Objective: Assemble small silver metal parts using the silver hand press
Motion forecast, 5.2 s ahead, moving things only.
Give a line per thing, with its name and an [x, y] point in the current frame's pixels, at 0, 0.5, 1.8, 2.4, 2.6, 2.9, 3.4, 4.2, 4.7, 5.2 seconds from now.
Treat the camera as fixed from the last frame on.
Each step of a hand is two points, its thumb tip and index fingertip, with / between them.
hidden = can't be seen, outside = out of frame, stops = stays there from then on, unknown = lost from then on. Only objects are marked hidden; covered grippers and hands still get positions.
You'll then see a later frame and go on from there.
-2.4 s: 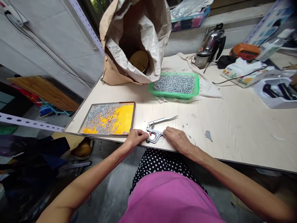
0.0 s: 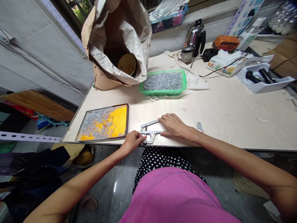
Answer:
silver hand press: [151, 131] [157, 129] [151, 130] [151, 128] [150, 127] [149, 128] [151, 128] stops
small silver metal part: [145, 138] hidden [143, 134] [144, 117] [145, 110] [135, 87] hidden hidden hidden hidden
left hand: [146, 137]/[142, 142] [156, 136]/[158, 125] [143, 133]/[139, 136] [140, 134]/[140, 135] [143, 110]/[142, 111] [134, 89]/[134, 88] [113, 128]/[116, 129] [145, 132]/[145, 134] [146, 132]/[146, 136] [145, 133]/[145, 137]
right hand: [161, 133]/[160, 123] [162, 134]/[161, 127] [161, 136]/[158, 127] [156, 131]/[158, 130] stops

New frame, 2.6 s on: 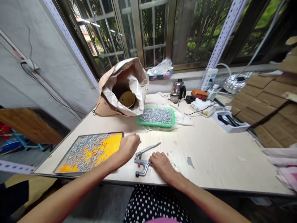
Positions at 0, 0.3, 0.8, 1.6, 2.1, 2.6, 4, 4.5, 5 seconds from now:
silver hand press: [144, 159] [143, 161] [145, 161] [144, 160] [145, 159] [145, 159] [145, 163] stops
small silver metal part: [140, 141] [135, 120] hidden hidden hidden hidden hidden hidden hidden
small silver metal part: hidden hidden hidden [138, 166] [139, 167] [138, 168] [138, 174] stops
left hand: [139, 141]/[138, 142] [134, 122]/[134, 121] [104, 158]/[107, 160] [138, 165]/[138, 168] [140, 165]/[138, 170] [138, 167]/[137, 171] [138, 174]/[139, 177] stops
right hand: [150, 164]/[151, 164] [151, 163]/[152, 165] [151, 164]/[152, 166] [151, 164]/[153, 165] [152, 162]/[153, 165] [151, 163]/[153, 165] [152, 147]/[152, 149] [155, 172]/[150, 149] [156, 169]/[152, 155]

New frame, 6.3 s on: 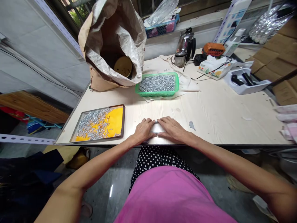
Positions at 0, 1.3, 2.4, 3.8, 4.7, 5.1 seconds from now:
silver hand press: [156, 129] [145, 130] [148, 124] [149, 125] stops
left hand: [155, 134]/[155, 123] [168, 143]/[165, 132] [120, 118]/[122, 120] [146, 133]/[142, 137] [147, 135]/[143, 138] [148, 134]/[143, 138]
right hand: [158, 133]/[157, 123] [135, 136]/[136, 136] [155, 128]/[155, 128] [158, 128]/[157, 130] [160, 133]/[155, 114] [158, 131]/[158, 119]

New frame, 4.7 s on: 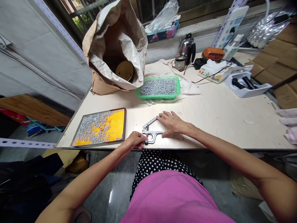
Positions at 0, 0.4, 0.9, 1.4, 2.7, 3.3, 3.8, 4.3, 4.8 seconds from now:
silver hand press: [152, 131] [152, 130] [156, 129] [161, 131] [150, 131] [151, 132] stops
small silver metal part: [147, 139] [147, 139] hidden hidden [144, 138] [162, 102] hidden hidden hidden
left hand: [149, 139]/[145, 141] [150, 138]/[145, 142] [157, 136]/[156, 126] [162, 134]/[160, 130] [142, 139]/[140, 141] [159, 109]/[165, 101] unknown
right hand: [162, 136]/[157, 118] [160, 134]/[160, 122] [162, 134]/[161, 124] [164, 134]/[165, 130] [160, 134]/[160, 135] unknown

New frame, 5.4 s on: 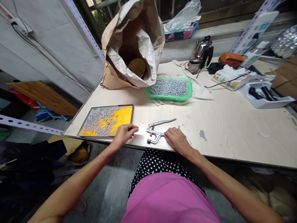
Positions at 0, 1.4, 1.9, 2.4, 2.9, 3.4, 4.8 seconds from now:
silver hand press: [156, 131] [156, 132] [157, 133] [157, 134] [161, 133] [165, 132] [154, 130]
small silver metal part: [138, 129] [150, 140] [150, 141] [150, 141] hidden hidden hidden
left hand: [137, 129]/[137, 131] [152, 140]/[148, 143] [151, 140]/[148, 144] [152, 140]/[148, 144] [161, 138]/[159, 133] [166, 137]/[164, 130] [147, 136]/[146, 137]
right hand: [167, 135]/[166, 137] [166, 135]/[166, 138] [166, 141]/[164, 125] [167, 140]/[167, 126] [166, 138]/[168, 130] [169, 137]/[168, 129] [162, 132]/[161, 132]

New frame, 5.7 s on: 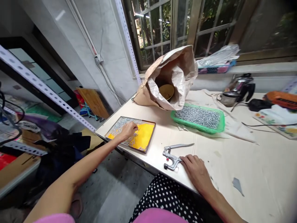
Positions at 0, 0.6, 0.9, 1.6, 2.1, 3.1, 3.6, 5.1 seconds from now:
silver hand press: [174, 155] [173, 154] [174, 153] [176, 152] [175, 153] [176, 158] [177, 158] [189, 162]
small silver metal part: hidden hidden [163, 151] [169, 157] [169, 160] [170, 165] [171, 166] hidden
left hand: [136, 128]/[137, 130] [138, 130]/[138, 131] [162, 150]/[161, 151] [168, 157]/[167, 159] [174, 162]/[165, 162] [176, 169]/[166, 167] [178, 169]/[167, 168] [189, 170]/[191, 157]
right hand: [183, 161]/[180, 158] [182, 161]/[181, 158] [183, 160]/[181, 158] [184, 159]/[185, 161] [184, 160]/[184, 161] [186, 148]/[185, 147] [186, 170]/[183, 146] [194, 173]/[194, 158]

